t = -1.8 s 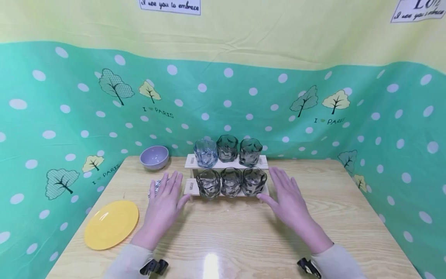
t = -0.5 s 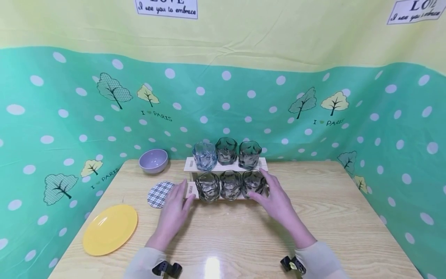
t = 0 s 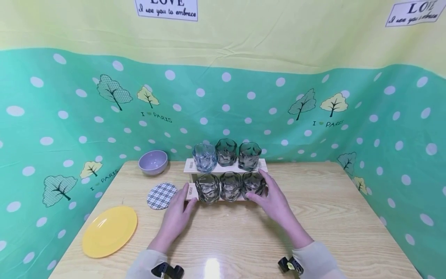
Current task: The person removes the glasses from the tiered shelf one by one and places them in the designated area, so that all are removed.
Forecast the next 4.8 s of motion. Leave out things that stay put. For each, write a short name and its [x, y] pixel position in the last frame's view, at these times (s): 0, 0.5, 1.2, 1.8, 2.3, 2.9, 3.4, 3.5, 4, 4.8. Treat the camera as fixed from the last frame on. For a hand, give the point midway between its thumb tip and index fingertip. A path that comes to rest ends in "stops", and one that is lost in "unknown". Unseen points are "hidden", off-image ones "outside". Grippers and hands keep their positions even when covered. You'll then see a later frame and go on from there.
smoky gray glass tumbler: [253, 185] [253, 185] [254, 185] [257, 185] [267, 182] [281, 175] [282, 173] [282, 173] [280, 174] [280, 177]
right hand: [252, 182] [252, 182] [252, 182] [255, 182] [266, 179] [281, 171] [283, 168] [283, 167] [281, 169] [279, 173]

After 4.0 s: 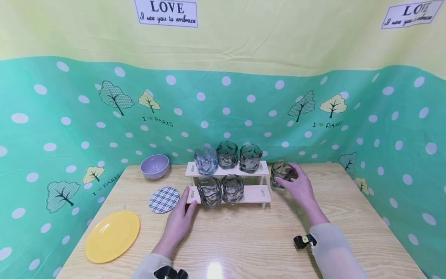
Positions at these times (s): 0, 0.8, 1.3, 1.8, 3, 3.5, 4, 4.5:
right hand: [282, 170] [280, 174] [280, 175] [284, 174] [253, 179] [236, 184] [232, 186] [230, 186]

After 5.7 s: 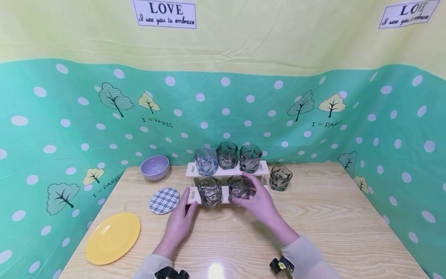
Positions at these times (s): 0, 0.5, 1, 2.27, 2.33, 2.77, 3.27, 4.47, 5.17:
smoky gray glass tumbler: [239, 189] [255, 189] [282, 186] [308, 177] [308, 177] [305, 180] stops
right hand: [235, 187] [252, 188] [281, 183] [308, 172] [308, 172] [304, 176] [302, 177] [300, 169] [270, 173]

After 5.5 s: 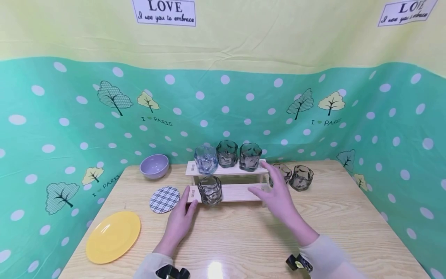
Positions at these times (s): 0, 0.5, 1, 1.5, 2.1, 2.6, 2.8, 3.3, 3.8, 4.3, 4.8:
smoky gray glass tumbler: [210, 190] [210, 190] [210, 190] [211, 190] [211, 189] [210, 189] [211, 191] [218, 191] [237, 190] [266, 189] [295, 185]
right hand: [253, 175] [226, 182] [211, 187] [207, 188] [206, 188] [205, 189] [205, 190] [213, 191] [233, 190] [262, 187] [292, 183]

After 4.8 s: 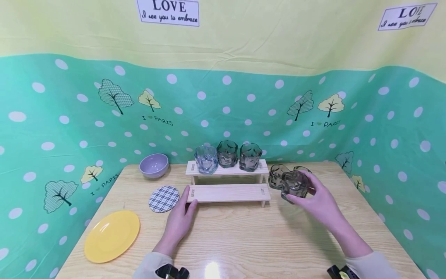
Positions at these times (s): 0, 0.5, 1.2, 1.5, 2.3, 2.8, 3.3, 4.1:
smoky gray glass tumbler: [295, 186] [319, 178] [332, 177] [329, 177] [323, 180] stops
right hand: [292, 183] [316, 173] [332, 172] [330, 173] [323, 176] [323, 176] [323, 175] [315, 162]

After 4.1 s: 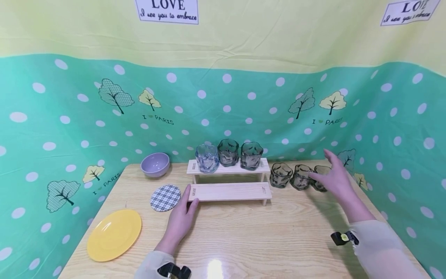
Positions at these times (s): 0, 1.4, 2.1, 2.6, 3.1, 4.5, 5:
dark green glass tumbler: [252, 155] [252, 155] [252, 155] [252, 154] [252, 155] [266, 164] [281, 173]
right hand: [316, 160] [265, 152] [250, 149] [248, 149] [248, 148] [262, 158] [277, 166]

